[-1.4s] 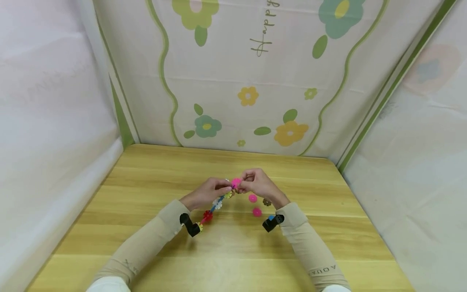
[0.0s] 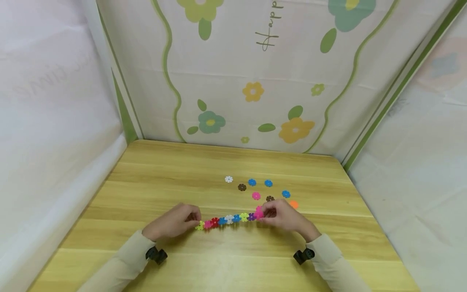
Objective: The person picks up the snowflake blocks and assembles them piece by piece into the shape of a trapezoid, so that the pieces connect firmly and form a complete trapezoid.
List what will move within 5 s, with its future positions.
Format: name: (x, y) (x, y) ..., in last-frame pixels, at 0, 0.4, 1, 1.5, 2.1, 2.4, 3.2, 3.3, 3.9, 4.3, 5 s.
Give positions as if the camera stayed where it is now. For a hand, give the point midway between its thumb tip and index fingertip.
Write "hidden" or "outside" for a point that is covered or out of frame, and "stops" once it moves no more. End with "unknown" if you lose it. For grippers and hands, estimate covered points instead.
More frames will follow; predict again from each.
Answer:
pink snowflake block: (260, 208) (260, 208) (260, 208) (260, 208) (260, 208) (260, 208) (259, 206) (257, 203) (225, 189) (215, 193) (214, 197)
left hand: (199, 226) (202, 217) (205, 214) (205, 215) (203, 214) (202, 214) (203, 214) (203, 214) (205, 205) stops
right hand: (260, 223) (259, 225) (259, 225) (260, 224) (263, 219) (263, 208) (259, 208) (257, 205) (227, 192) (216, 196) (213, 199)

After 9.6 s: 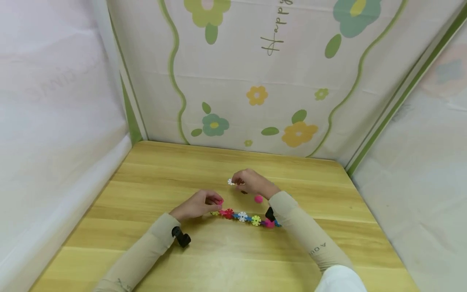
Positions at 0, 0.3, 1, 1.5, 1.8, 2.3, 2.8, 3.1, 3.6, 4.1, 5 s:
white snowflake block: (231, 182) (231, 181) (234, 184) (233, 190) (229, 196) (227, 200) (223, 201) stops
blue snowflake block: (277, 223) (277, 223) (277, 223) (277, 223) (277, 223) (277, 223) (277, 223) (277, 223) (277, 223) (277, 223) (259, 202)
right hand: (233, 188) (232, 183) (233, 184) (233, 190) (230, 197) (227, 202) (224, 202) (223, 202) (229, 201) (274, 212) (260, 204)

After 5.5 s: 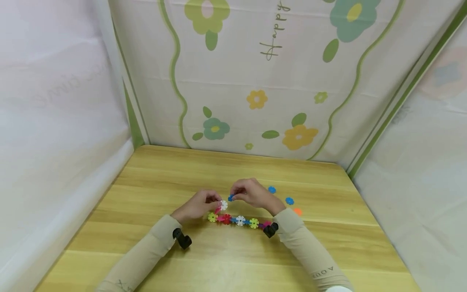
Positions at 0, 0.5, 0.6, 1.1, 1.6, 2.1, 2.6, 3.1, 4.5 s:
brown snowflake block: (245, 193) (245, 193) (245, 193) (245, 193) (245, 193) (245, 192) (247, 194) (250, 197) (233, 200)
left hand: (221, 206) (222, 206) (222, 206) (227, 204) (231, 205) (231, 206) stops
right hand: (231, 200) (228, 202) (228, 202) (230, 203) (236, 200) (244, 195) (246, 199) (251, 198) (234, 201)

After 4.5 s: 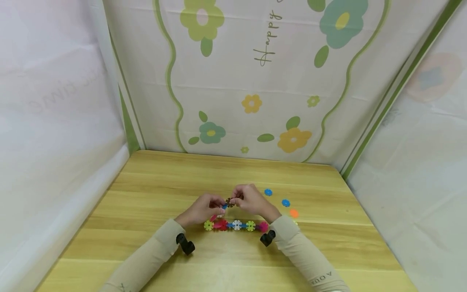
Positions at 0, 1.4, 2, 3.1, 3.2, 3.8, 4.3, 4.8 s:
pink snowflake block: hidden (256, 204) (237, 197) (232, 202) (232, 203) (232, 204) (229, 202) (229, 201)
left hand: (226, 211) (223, 204) (224, 205) (225, 203) (225, 203) (224, 205) (222, 202) (228, 203)
right hand: (231, 203) (255, 208) (237, 201) (233, 206) (233, 206) (236, 206) (268, 210) (269, 209)

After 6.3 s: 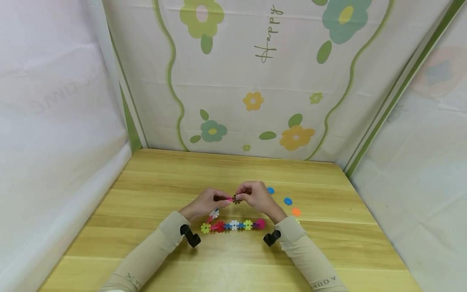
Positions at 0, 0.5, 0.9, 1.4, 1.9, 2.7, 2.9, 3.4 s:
right hand: (236, 198) (236, 198) (239, 196) (236, 198) (235, 198) (279, 205) (294, 216) (297, 228)

